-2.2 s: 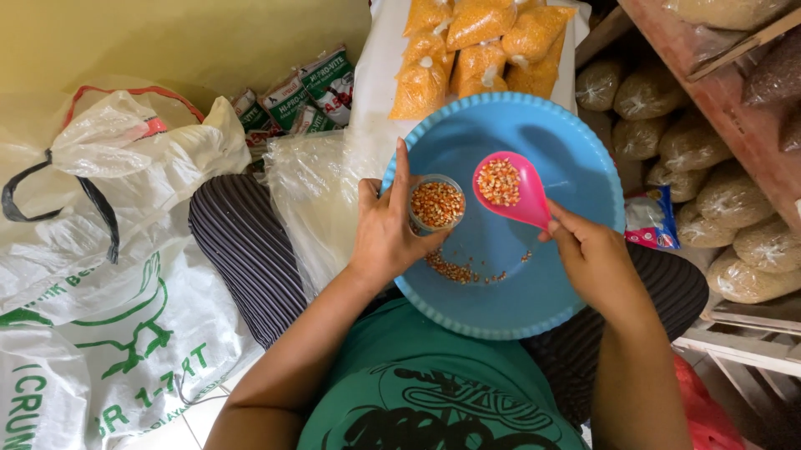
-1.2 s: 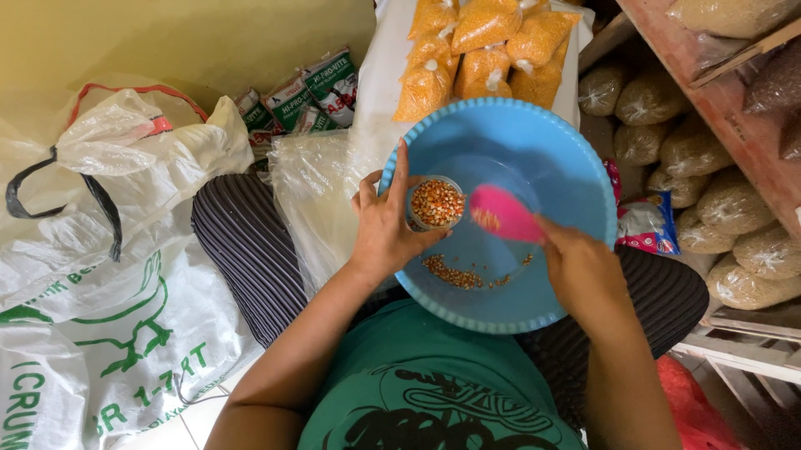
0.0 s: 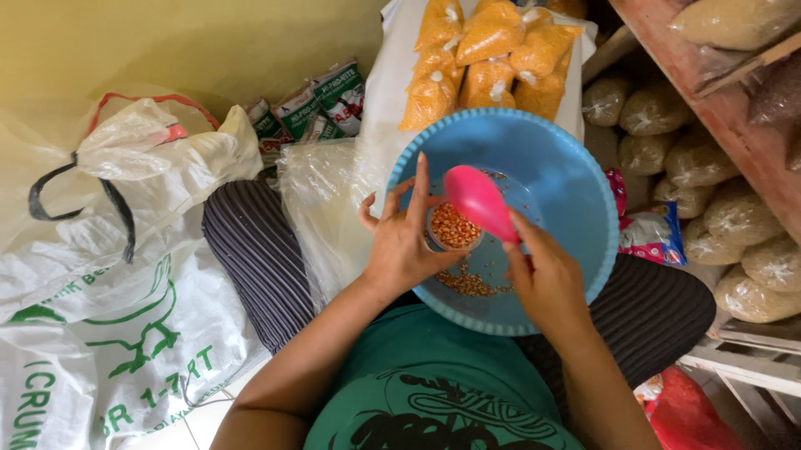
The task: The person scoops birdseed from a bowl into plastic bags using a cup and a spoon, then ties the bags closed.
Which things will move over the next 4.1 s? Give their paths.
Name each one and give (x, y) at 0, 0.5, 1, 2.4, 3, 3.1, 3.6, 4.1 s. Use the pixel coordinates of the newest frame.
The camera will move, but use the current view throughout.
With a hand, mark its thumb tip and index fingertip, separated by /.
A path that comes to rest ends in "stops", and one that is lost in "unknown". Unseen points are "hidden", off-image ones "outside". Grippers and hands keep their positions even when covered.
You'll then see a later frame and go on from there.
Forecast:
pink plastic spoon: (482, 204) (443, 200) stops
small clear plastic cup: (454, 226) (459, 233) (459, 247) hidden (456, 268) stops
small clear plastic bag: hidden hidden hidden (426, 206) (416, 234) (424, 233) (433, 234) (444, 237)
left hand: (466, 252)/(418, 161) (473, 270)/(425, 167) (368, 212)/(344, 196) (453, 259)/(416, 205) (407, 222)/(415, 213) (422, 234)/(425, 236) (423, 230)/(425, 231) (428, 238)/(424, 202)
right hand: (511, 246)/(512, 209) (478, 265)/(478, 195) (464, 269)/(447, 226) (426, 256)/(446, 243) (455, 226)/(463, 240) (476, 213)/(476, 227) (477, 224)/(461, 224) (475, 231)/(475, 233)

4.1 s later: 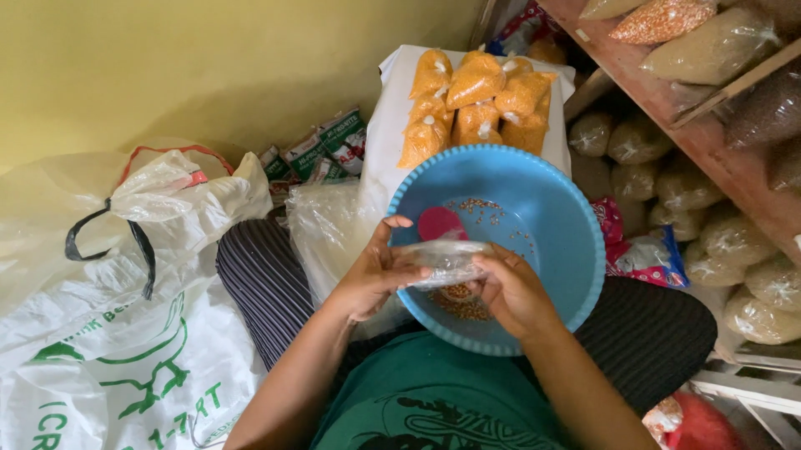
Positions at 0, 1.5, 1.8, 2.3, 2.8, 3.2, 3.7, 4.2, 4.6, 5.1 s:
blue plastic bowl: (496, 250) (496, 250) (496, 250) (496, 250) (496, 250) (494, 248) (525, 240) (524, 258) (508, 236) (359, 136)
small clear plastic cup: (456, 291) (494, 237) (488, 235) (467, 222) (535, 223) (565, 261) (595, 268) (601, 282) (621, 273) (532, 245)
small clear plastic bag: (441, 262) (457, 222) (462, 228) (452, 239) (435, 214) (344, 223) (369, 243) (385, 245) hidden hidden
left hand: (425, 263)/(420, 231) (458, 254)/(458, 213) (465, 250)/(467, 207) (464, 239)/(470, 200) (420, 229)/(426, 176) (334, 237)/(339, 189) (359, 250)/(361, 211) (418, 266)/(397, 212) (401, 259)/(395, 215) (283, 221)/(237, 179)
right hand: (469, 257)/(469, 259) (487, 275)/(502, 203) (491, 267)/(500, 200) (490, 230)/(449, 201) (518, 251)/(544, 199) (555, 276)/(570, 247) (579, 277)/(602, 255) (582, 295)/(612, 267) (589, 290)/(630, 259) (510, 259)/(554, 226)

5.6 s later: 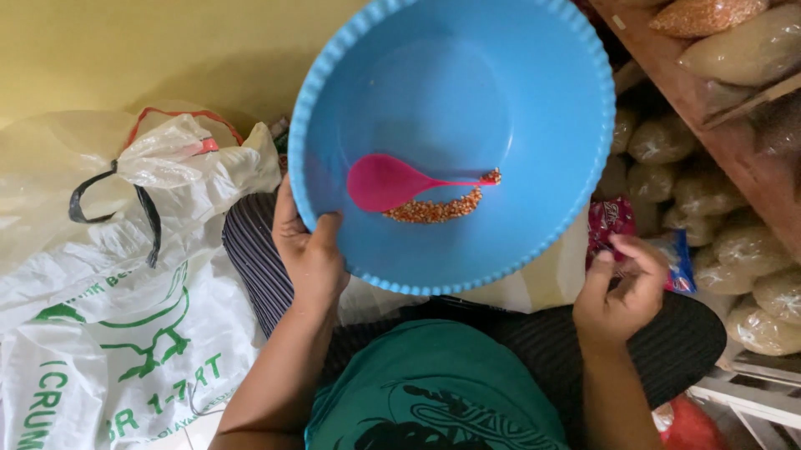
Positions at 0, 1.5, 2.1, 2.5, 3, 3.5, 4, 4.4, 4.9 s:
blue plastic bowl: (451, 135) (512, 175) (487, 171) (468, 152) (389, 118) (378, 121) (461, 135) (510, 149) (500, 138)
pink plastic spoon: (397, 183) (552, 212) (431, 227) (467, 204) (555, 224) (535, 231) (536, 187) (482, 207) (468, 208)
left hand: (333, 213)/(304, 163) (383, 232)/(376, 181) (395, 227)/(379, 164) (370, 219)/(340, 170) (315, 200)/(273, 153) (304, 201)/(251, 162) (362, 217)/(329, 173) (409, 224)/(402, 184) (394, 216)/(372, 178)
right hand: (597, 255)/(605, 243) (605, 243)/(575, 217) (472, 252)/(461, 237) (512, 235)/(500, 215) (585, 260)/(576, 242) (556, 268)/(553, 247) (568, 219)/(563, 210) (528, 219)/(518, 215) (507, 237)/(498, 226)

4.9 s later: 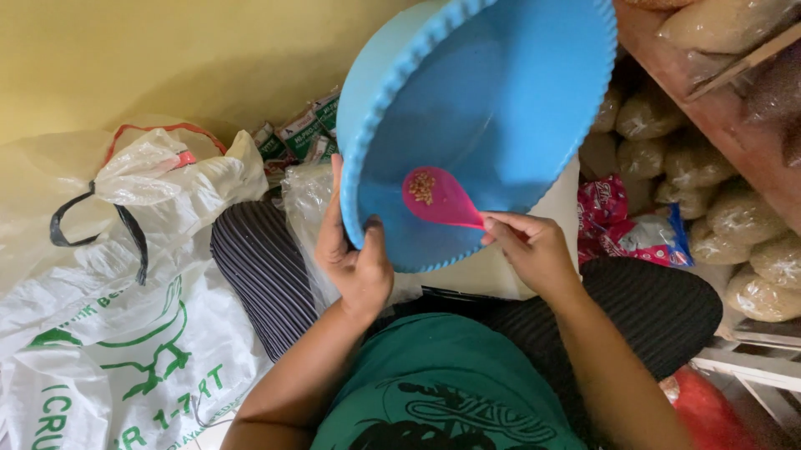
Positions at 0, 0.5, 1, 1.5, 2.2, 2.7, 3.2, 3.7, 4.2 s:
blue plastic bowl: (473, 125) (395, 111) (414, 110) (533, 121) (550, 131) (549, 132) (558, 132) stops
pink plastic spoon: (443, 200) (540, 220) (576, 216) (493, 179) (501, 180) (520, 202) (512, 212) (517, 206) (527, 237)
left hand: (372, 213)/(344, 177) (320, 193)/(277, 163) (323, 187)/(285, 157) (406, 182)/(387, 148) (420, 183)/(421, 154) (419, 186)/(424, 159) (423, 189)/(432, 165) (426, 191)/(440, 170) (429, 196)/(449, 180)
right hand: (492, 225)/(482, 214) (577, 247)/(572, 235) (589, 253)/(597, 236) (547, 202)/(523, 189) (546, 205)/(528, 193) (561, 228)/(547, 214) (559, 235)/(544, 225) (557, 235)/(551, 223) (576, 271)/(564, 249)

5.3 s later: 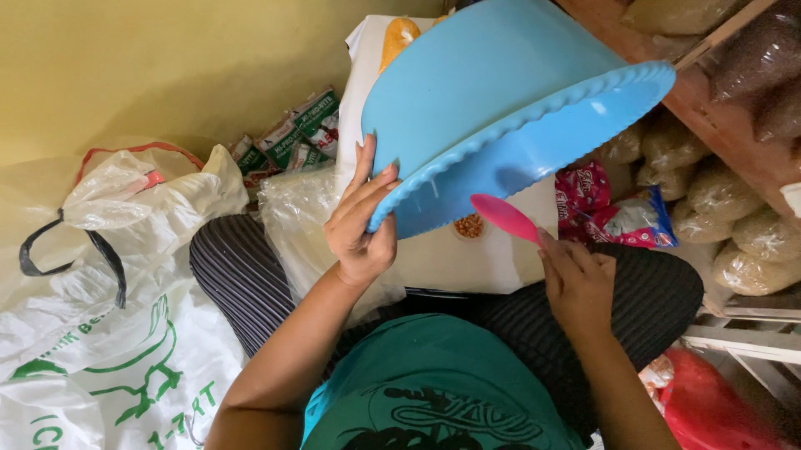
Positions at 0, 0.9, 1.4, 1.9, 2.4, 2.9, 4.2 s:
blue plastic bowl: (508, 112) (487, 102) (757, 230) outside outside outside outside
pink plastic spoon: (508, 219) (701, 194) outside outside outside (655, 444) outside
red plastic bag: (711, 402) (711, 402) (711, 402) (711, 402) (711, 402) (711, 402) (791, 415)
left hand: (385, 195)/(402, 183) (440, 194)/(411, 141) (639, 225)/(618, 143) (663, 314)/(672, 291) (627, 354)/(635, 343) (623, 344)/(619, 342) (641, 344)/(630, 347)
right hand: (539, 252)/(540, 231) (626, 235)/(637, 236) outside outside outside outside outside

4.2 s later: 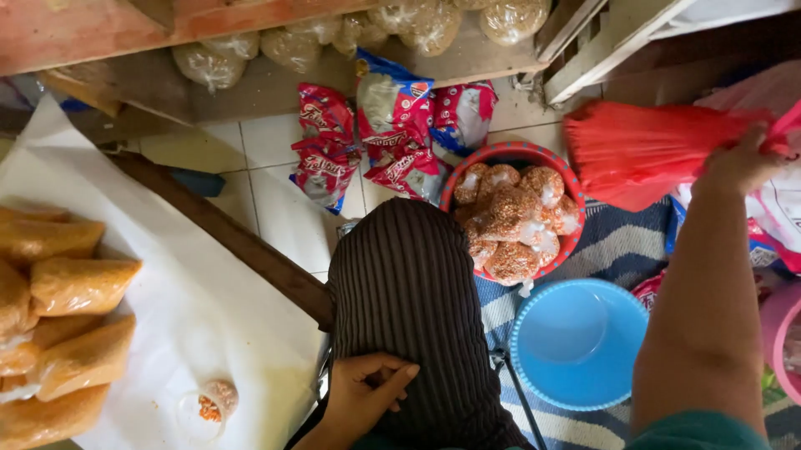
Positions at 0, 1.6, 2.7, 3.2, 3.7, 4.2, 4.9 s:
pink plastic spoon: (785, 125) (698, 148) hidden hidden hidden outside outside
small clear plastic cup: (206, 408) (206, 408) (206, 408) outside outside outside outside
red plastic bag: (657, 150) (602, 168) hidden hidden hidden outside outside
left hand: (415, 369)/(415, 375) (407, 373)/(408, 377) outside outside outside outside outside
right hand: (763, 127)/(777, 137) (649, 164)/(661, 173) unknown

